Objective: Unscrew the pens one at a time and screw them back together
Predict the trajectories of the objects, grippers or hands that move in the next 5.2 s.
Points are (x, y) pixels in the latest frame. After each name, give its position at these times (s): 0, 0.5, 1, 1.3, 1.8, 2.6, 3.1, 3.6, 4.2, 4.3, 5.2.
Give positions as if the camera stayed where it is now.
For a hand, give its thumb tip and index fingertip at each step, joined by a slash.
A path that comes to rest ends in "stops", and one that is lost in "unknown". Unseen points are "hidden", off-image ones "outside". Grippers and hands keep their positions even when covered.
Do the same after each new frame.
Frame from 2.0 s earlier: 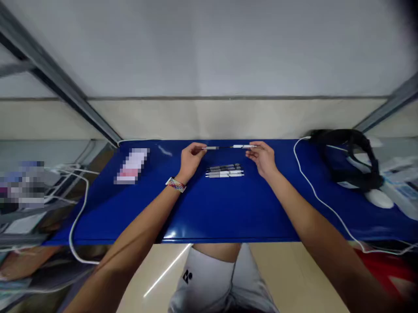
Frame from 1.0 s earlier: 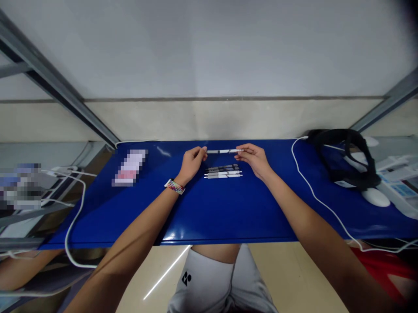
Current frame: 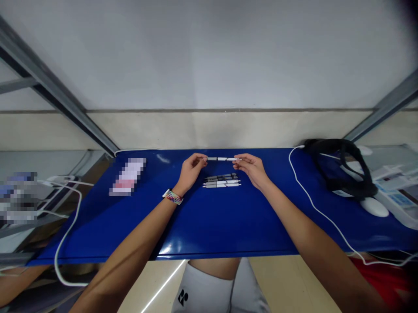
right hand: (235, 160)/(235, 158) (236, 160)/(236, 158) (236, 160)/(236, 158) (236, 160)/(235, 158) (236, 160)/(236, 158) (244, 155)/(237, 152) (244, 156)/(239, 151) stops

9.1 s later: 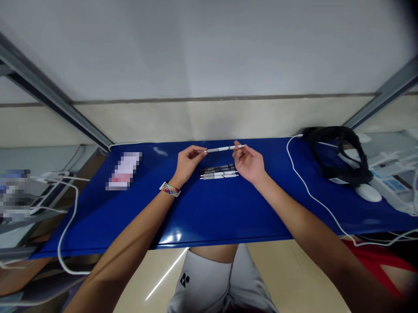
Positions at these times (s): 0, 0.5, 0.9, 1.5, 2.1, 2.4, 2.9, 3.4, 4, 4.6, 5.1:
white pen with grey grip: (225, 149) (224, 149) (224, 148) (224, 148) (219, 156) (219, 162) (219, 166) stops
left hand: (208, 153)/(206, 151) (209, 153)/(207, 151) (208, 153)/(206, 151) (208, 152)/(206, 151) (207, 155)/(207, 154) (207, 163)/(209, 166) (209, 166)/(210, 168) (211, 159)/(213, 162) (208, 155)/(211, 158) stops
right hand: (242, 145)/(237, 141) (241, 147)/(239, 142) (241, 145)/(239, 141) (243, 143)/(238, 142) (229, 156)/(226, 155) (230, 161)/(225, 161) (229, 163)/(226, 165) (230, 163)/(226, 166) (229, 155)/(226, 157) (230, 157)/(225, 157) (229, 159)/(223, 159)

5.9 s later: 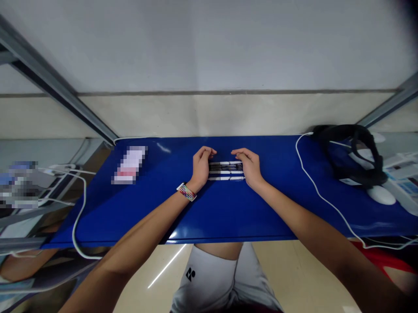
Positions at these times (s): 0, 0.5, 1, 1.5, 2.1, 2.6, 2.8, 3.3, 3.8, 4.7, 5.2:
white pen with grey grip: (227, 178) (227, 178) (227, 178) (225, 179) (226, 170) (230, 153) (229, 149) stops
left hand: (210, 149)/(214, 155) (210, 148)/(214, 155) (210, 150)/(214, 155) (207, 148)/(211, 153) (212, 146)/(215, 153) (221, 153)/(223, 154) (218, 150)/(220, 149) (217, 151)/(218, 151) (213, 144)/(211, 160) (217, 151)/(213, 145) (216, 151)/(214, 147)
right hand: (238, 154)/(232, 154) (237, 155)/(231, 155) (236, 153)/(231, 155) (223, 182)/(223, 182) (225, 172)/(225, 173) (233, 153)/(235, 153) (239, 147)/(240, 149) (238, 149)/(239, 147) (237, 151)/(238, 148) (239, 148)/(241, 145) (240, 148)/(241, 145)

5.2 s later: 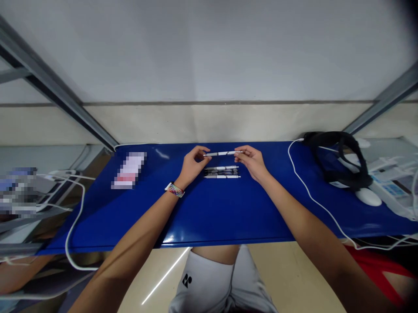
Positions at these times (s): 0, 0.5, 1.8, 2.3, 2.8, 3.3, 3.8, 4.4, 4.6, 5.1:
left hand: (212, 157)/(210, 152) (211, 155)/(210, 157) (206, 154)/(207, 150) stops
right hand: (234, 153)/(236, 151) (235, 152)/(236, 150) (241, 151)/(241, 147) (243, 151)/(242, 147) (244, 150)/(244, 146) stops

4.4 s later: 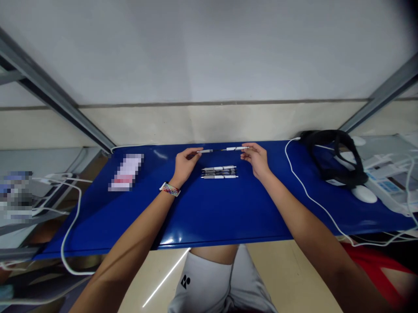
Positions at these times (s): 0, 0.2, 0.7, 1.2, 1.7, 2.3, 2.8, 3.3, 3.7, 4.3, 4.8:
left hand: (202, 154)/(203, 149) (202, 154)/(204, 149) (202, 154)/(203, 149) (202, 154)/(204, 150) (202, 154)/(203, 150) (207, 156)/(210, 154) (203, 151)/(200, 167) (206, 155)/(207, 152) stops
right hand: (243, 150)/(243, 146) (244, 150)/(243, 146) (243, 149)/(243, 146) (243, 150)/(243, 147) (244, 150)/(243, 146) (235, 154)/(235, 151) stops

